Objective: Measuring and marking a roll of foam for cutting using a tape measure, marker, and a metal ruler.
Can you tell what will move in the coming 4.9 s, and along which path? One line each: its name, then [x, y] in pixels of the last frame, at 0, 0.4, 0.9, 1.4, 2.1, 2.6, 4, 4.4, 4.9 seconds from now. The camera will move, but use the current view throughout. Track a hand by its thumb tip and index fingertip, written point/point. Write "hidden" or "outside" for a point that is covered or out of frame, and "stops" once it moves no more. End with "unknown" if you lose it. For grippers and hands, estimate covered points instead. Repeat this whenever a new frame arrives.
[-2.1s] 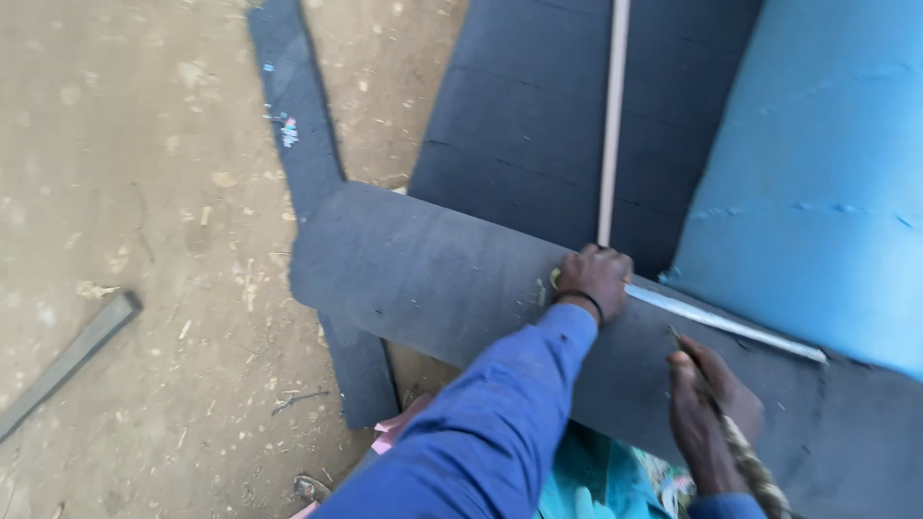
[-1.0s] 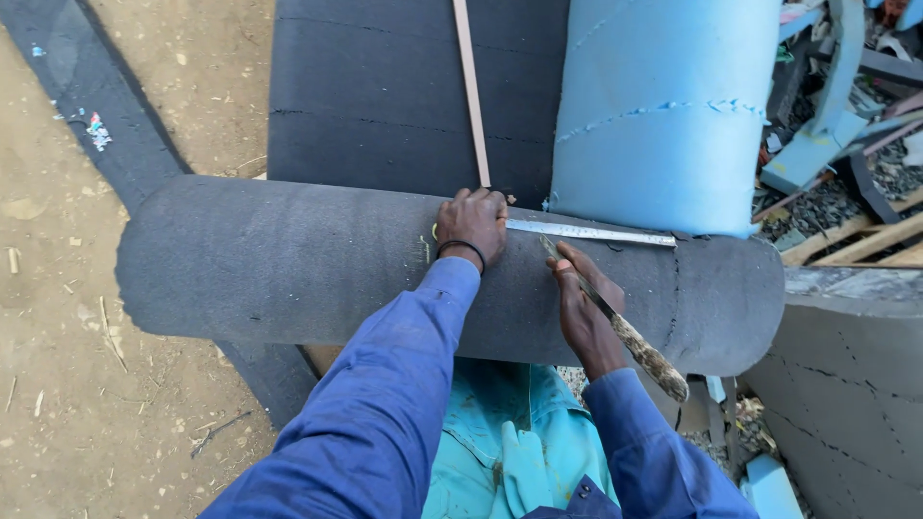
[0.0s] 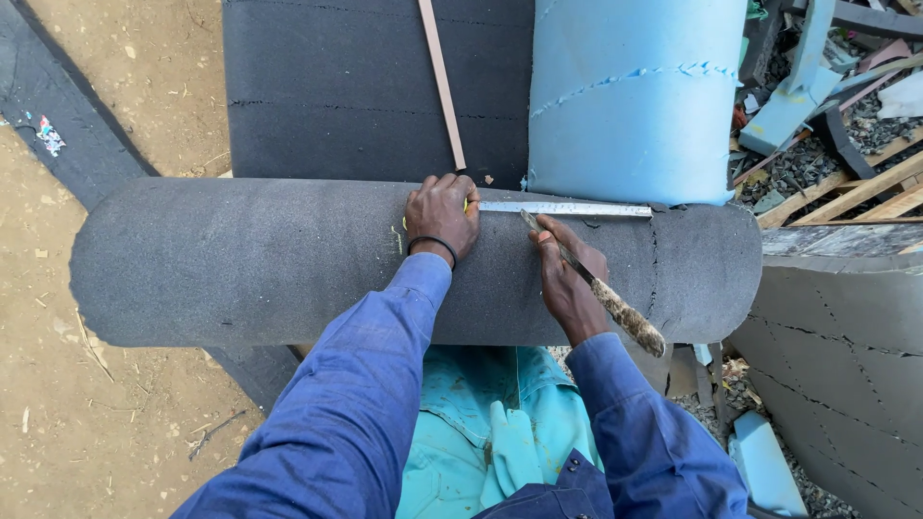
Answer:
yellow tape measure: [539, 208] [537, 206] [537, 197] [538, 210] [547, 264] stops
long knife with wrapped handle: [591, 281] [589, 266] [597, 270] [620, 354] [635, 436] [581, 398] [573, 389] [602, 445] [604, 470]
left hand: [473, 205]/[470, 203] [472, 205]/[469, 203] [469, 203]/[466, 201] [468, 213]/[464, 209] [474, 274]/[473, 268] stops
right hand: [547, 233]/[539, 217] [546, 235]/[532, 220] [548, 244]/[530, 227] [569, 294]/[551, 271] [599, 357]/[592, 326] [552, 328]/[546, 298] [549, 320]/[542, 290] [558, 372]/[548, 344] [572, 378]/[577, 334]

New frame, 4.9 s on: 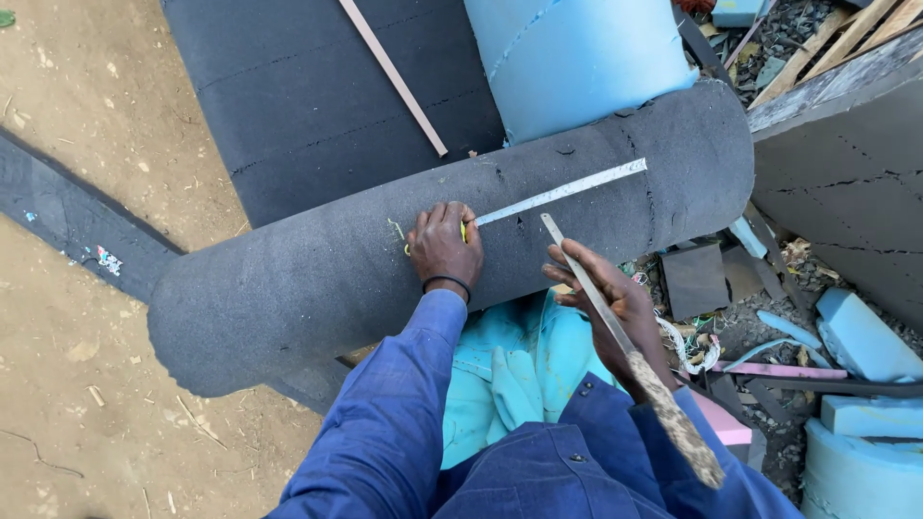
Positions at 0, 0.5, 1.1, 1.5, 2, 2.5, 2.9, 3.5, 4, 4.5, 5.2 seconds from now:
yellow tape measure: [537, 200] [552, 226] [561, 254] [569, 274] [571, 272] [570, 268] [567, 268] [565, 266] [570, 264] [567, 272] [392, 234]
long knife with wrapped handle: [629, 350] [664, 337] [701, 233] [698, 237] [689, 236] [585, 310] [551, 304] [551, 309] [550, 307] [552, 327] [577, 335]
left hand: [472, 229]/[466, 225] [490, 258]/[486, 254] [500, 279]/[501, 276] [512, 294]/[513, 292] [521, 293]/[524, 289] [515, 290]/[518, 287] [514, 284]/[513, 286] [513, 285]/[511, 288] [510, 287]/[507, 291] [506, 292]/[506, 294] [332, 267]/[330, 269]
right hand: [575, 281]/[567, 243] [667, 291]/[670, 257] [659, 233]/[670, 228] [660, 241]/[664, 240] [656, 239]/[659, 240] [590, 327]/[580, 322] [556, 316]/[546, 306] [555, 320]/[546, 313] [556, 317]/[548, 310] [553, 327]/[561, 355] [592, 353]/[577, 343]

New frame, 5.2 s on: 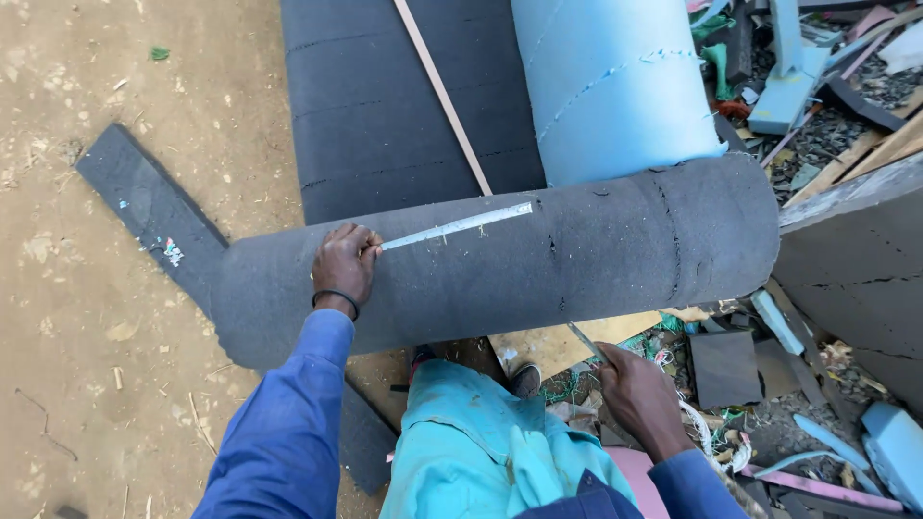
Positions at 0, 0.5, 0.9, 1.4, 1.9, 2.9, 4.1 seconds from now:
yellow tape measure: [436, 232] [445, 206] [445, 199] [449, 202] [444, 200] [434, 170] [456, 251]
long knife with wrapped handle: [594, 349] [488, 289] [450, 257] [414, 216] [425, 212] [420, 200] [476, 338]
left hand: [377, 251]/[376, 251] [391, 214]/[393, 214] [392, 208]/[393, 212] [400, 217]/[395, 216] [397, 212]/[393, 212] [388, 198]/[385, 198] [403, 262]/[402, 258]
right hand: [608, 366]/[594, 359] [498, 301]/[488, 270] [456, 270]/[453, 238] [417, 237]/[415, 216] [435, 225]/[429, 217] [420, 203]/[420, 204] [481, 343]/[480, 334]

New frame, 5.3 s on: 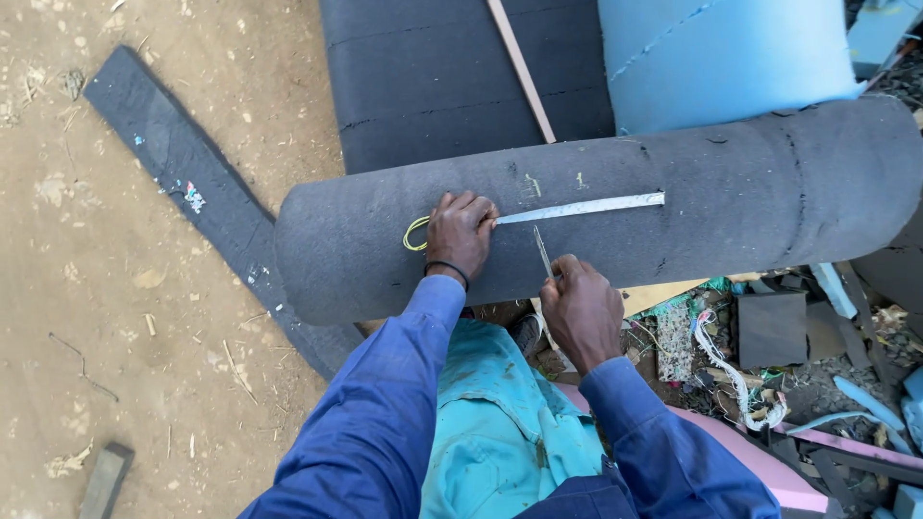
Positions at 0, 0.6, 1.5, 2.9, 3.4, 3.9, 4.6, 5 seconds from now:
yellow tape measure: [555, 212] [554, 213] [555, 200] [565, 277] [565, 279] [560, 280] [566, 269] [566, 269]
long knife with wrapped handle: [548, 268] [541, 264] [535, 251] [641, 303] [558, 324] [538, 323] [539, 318] [540, 330]
left hand: [494, 223]/[489, 223] [492, 223]/[488, 222] [489, 219]/[484, 218] [511, 283]/[507, 285] [505, 286]/[508, 288] [502, 287]/[503, 289] stops
right hand: [551, 284]/[556, 277] [544, 283]/[549, 277] [540, 266]/[543, 264] [644, 311]/[659, 281] [558, 341]/[560, 338] [539, 335]/[540, 327] [539, 328]/[538, 321] [541, 344]/[541, 338]

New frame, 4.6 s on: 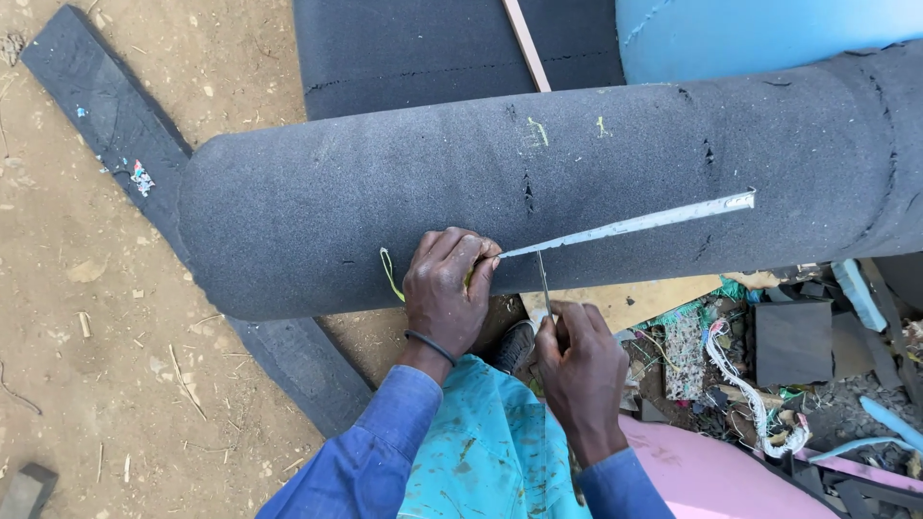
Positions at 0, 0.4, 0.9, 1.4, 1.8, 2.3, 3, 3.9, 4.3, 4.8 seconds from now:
yellow tape measure: [594, 234] [595, 232] [601, 240] [461, 185] [410, 129] [400, 106] [398, 112] [412, 110] [386, 113] [384, 113]
long knife with wrapped handle: [549, 308] [548, 327] [568, 369] [578, 287] [554, 249] [498, 276] [581, 129] [523, 67] [525, 69] [486, 43]
left hand: [494, 257]/[492, 259] [495, 254]/[493, 258] [496, 259]/[498, 258] [359, 226]/[364, 227] [322, 160]/[323, 159] [317, 138]/[320, 135] [336, 126]/[333, 127] [358, 120]/[353, 118] [315, 118]/[310, 117] [324, 126]/[320, 125]
right hand: [549, 323]/[548, 313] [550, 346]/[550, 339] [570, 380]/[567, 371] [581, 303]/[583, 306] [552, 263]/[559, 252] [490, 290]/[510, 264] [579, 146]/[581, 149] [506, 96]/[506, 96] [507, 100]/[509, 97] [449, 24]/[501, 81]

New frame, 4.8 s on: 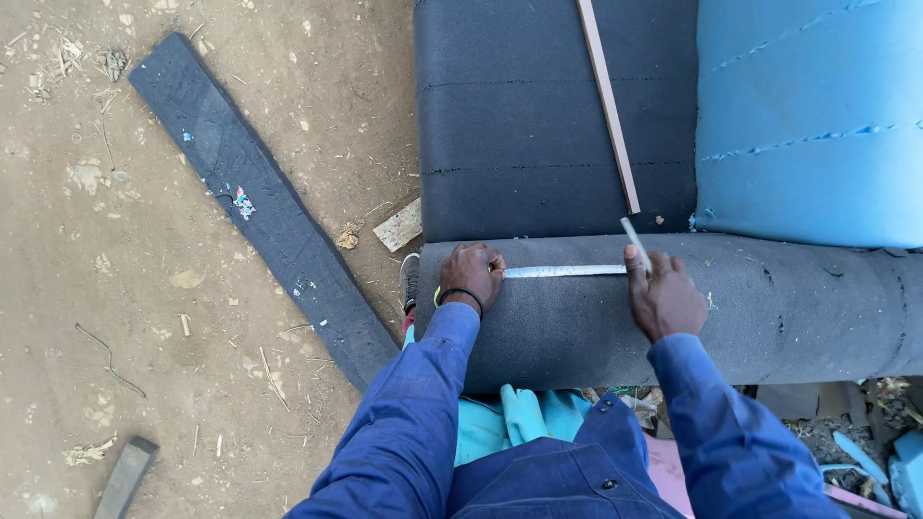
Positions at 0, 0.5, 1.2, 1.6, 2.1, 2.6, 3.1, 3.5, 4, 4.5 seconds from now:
yellow tape measure: [548, 271] [555, 270] [554, 272] [554, 272] [553, 271] [550, 245] [555, 244] [584, 276] [680, 269] [680, 268]
long knife with wrapped handle: [642, 254] [541, 293] [553, 297] [545, 298] [544, 294] [546, 302] [555, 321] [634, 340] [725, 410] [740, 369]
left hand: [499, 271]/[498, 273] [499, 269]/[496, 272] [499, 270]/[496, 275] [500, 270]/[497, 274] [500, 270]/[499, 273] [494, 261]/[493, 264] [498, 261]/[494, 264] [527, 286]/[523, 283] [621, 271]/[625, 271] [620, 270]/[620, 271]
right hand: [625, 250]/[642, 268] [559, 312]/[540, 291] [562, 316]/[554, 300] [550, 310]/[548, 296] [551, 304]/[540, 289] [554, 309]/[541, 298] [560, 335]/[550, 320] [648, 358]/[641, 338] [732, 420]/[722, 425] [748, 389]/[736, 359]

